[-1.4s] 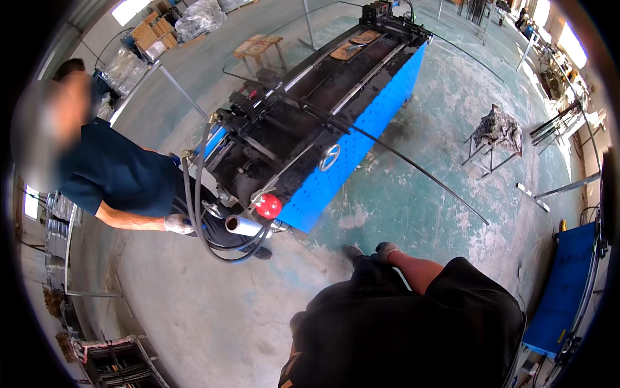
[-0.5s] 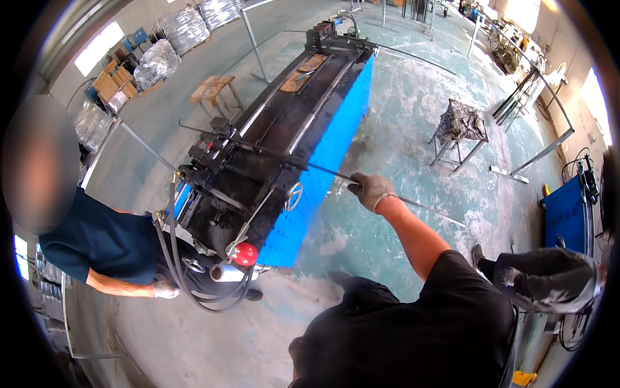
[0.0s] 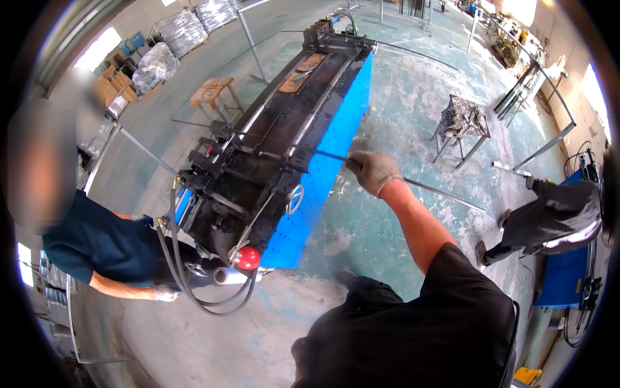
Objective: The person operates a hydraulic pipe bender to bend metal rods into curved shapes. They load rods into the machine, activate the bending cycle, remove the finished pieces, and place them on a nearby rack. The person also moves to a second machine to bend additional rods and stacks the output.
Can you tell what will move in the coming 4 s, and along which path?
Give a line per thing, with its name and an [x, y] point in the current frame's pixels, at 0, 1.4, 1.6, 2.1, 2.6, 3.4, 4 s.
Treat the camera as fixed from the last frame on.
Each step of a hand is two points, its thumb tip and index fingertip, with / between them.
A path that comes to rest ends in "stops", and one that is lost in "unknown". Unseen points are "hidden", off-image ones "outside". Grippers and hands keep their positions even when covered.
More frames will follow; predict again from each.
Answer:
long bent metal rod: [339, 158] [324, 177] [323, 177] [324, 176] [318, 163] stops
left hand: [308, 334]/[309, 337] [307, 338]/[310, 341] [306, 339]/[310, 342] [310, 342]/[313, 343] [309, 342]/[312, 343] [247, 373]/[249, 373] [199, 326]/[201, 324]
right hand: [352, 164]/[355, 163] [343, 190]/[345, 187] [344, 190]/[345, 188] [346, 194]/[347, 184] [322, 226]/[319, 215] [225, 290]/[225, 276] [226, 252]/[239, 241]

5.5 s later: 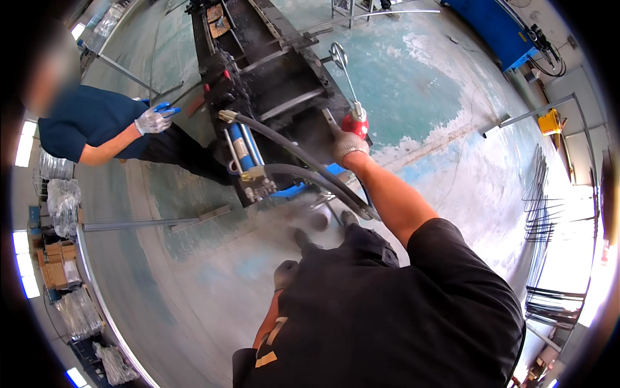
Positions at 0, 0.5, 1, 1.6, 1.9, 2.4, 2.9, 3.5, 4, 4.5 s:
left hand: [295, 265]/[295, 266] [275, 237]/[279, 238] [321, 197]/[325, 196] [316, 201]/[321, 204] [316, 213]/[320, 207] [326, 206]/[331, 205] [317, 216]/[327, 202] [330, 198]/[338, 196] [336, 202]/[338, 201] [334, 209]/[330, 209]
right hand: [337, 145]/[330, 124] [365, 179]/[370, 182] [335, 200]/[343, 184] [336, 197]/[338, 185] [327, 197]/[332, 189] [334, 202]/[337, 196] [319, 207]/[320, 202] [327, 190]/[339, 196] [325, 202]/[335, 201] [313, 204]/[322, 203]

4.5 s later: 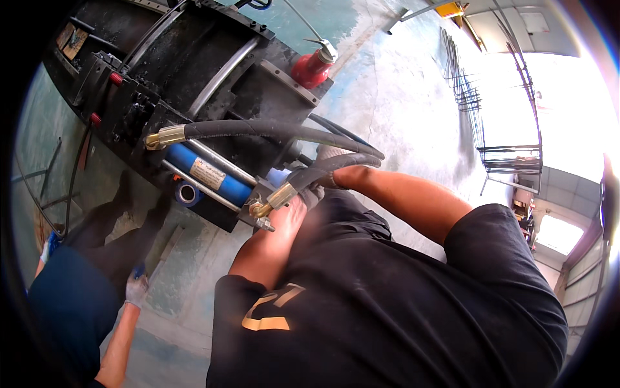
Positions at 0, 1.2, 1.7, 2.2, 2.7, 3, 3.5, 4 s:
chrome handwheel with crank handle: [315, 184] [314, 164] [323, 156] [319, 162] [323, 170] [326, 166] [320, 178] [326, 171]
left hand: [307, 169]/[304, 171] [302, 180]/[307, 180] [321, 163]/[327, 162] [306, 164]/[308, 166] [306, 166]/[311, 170] [306, 168]/[313, 172] [307, 166]/[308, 172] [329, 173]/[328, 162]
right hand: [310, 183]/[313, 175] [306, 186]/[300, 189] [312, 175]/[321, 147] [311, 156]/[317, 153] [329, 165]/[323, 158] [344, 172]/[344, 173] [262, 136]/[257, 123] [316, 180]/[324, 152]

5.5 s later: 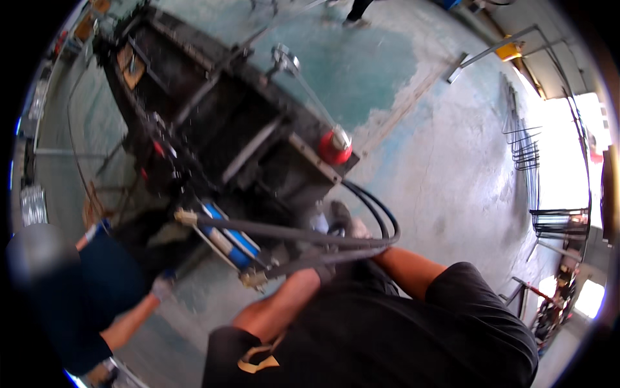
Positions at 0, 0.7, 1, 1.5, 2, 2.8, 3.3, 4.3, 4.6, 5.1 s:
left hand: [321, 240]/[328, 239] [318, 259]/[317, 255] [333, 251]/[335, 243] [338, 253]/[344, 248] [338, 252]/[338, 243] [338, 245]/[335, 237] [335, 243]/[326, 228] [337, 245]/[331, 229] stops
right hand: [333, 243]/[332, 231] [329, 237]/[332, 228] [336, 237]/[332, 226] [328, 239]/[324, 229] [327, 239]/[322, 229] [338, 232]/[334, 226] [342, 226]/[343, 221] [347, 226]/[343, 220] [348, 228]/[346, 222] [344, 230]/[335, 223]

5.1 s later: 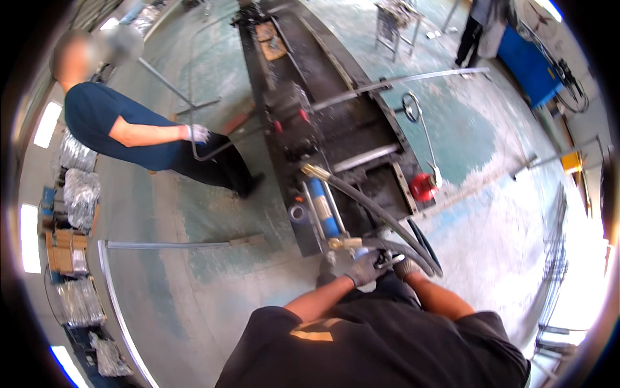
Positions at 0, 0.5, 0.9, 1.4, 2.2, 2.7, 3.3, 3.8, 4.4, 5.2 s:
left hand: [389, 268]/[386, 255] [388, 267]/[388, 258] [371, 260]/[378, 258] [382, 265]/[383, 269] [382, 255]/[390, 260] [385, 254]/[392, 260] [376, 255]/[379, 258] [357, 273]/[358, 274] [243, 208]/[245, 213] [286, 264]/[289, 254]
right hand: [391, 264]/[386, 255] [389, 263]/[386, 253] [387, 261]/[389, 253] [388, 263]/[389, 252] [379, 263]/[395, 246] [378, 260]/[393, 247] [393, 262]/[388, 255] [385, 264]/[384, 257] [394, 252]/[398, 246] [394, 249]/[396, 242]

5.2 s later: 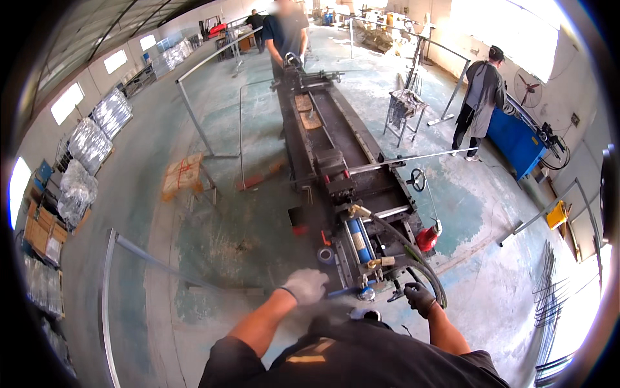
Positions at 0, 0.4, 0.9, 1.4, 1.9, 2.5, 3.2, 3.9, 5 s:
left hand: [322, 288]/[323, 283] [326, 319]/[324, 316] [333, 319]/[334, 316] [333, 319]/[333, 315] [334, 320]/[334, 317] [337, 320]/[336, 318] [338, 320]/[337, 318] [329, 334]/[329, 334] [383, 343]/[382, 341]
right hand: [405, 290]/[405, 287] [406, 291]/[407, 288] [406, 291]/[406, 288] [406, 291]/[406, 287] [405, 292]/[406, 288] [405, 293]/[406, 289] [405, 293]/[406, 289] [404, 317]/[422, 309] [410, 314]/[412, 309]

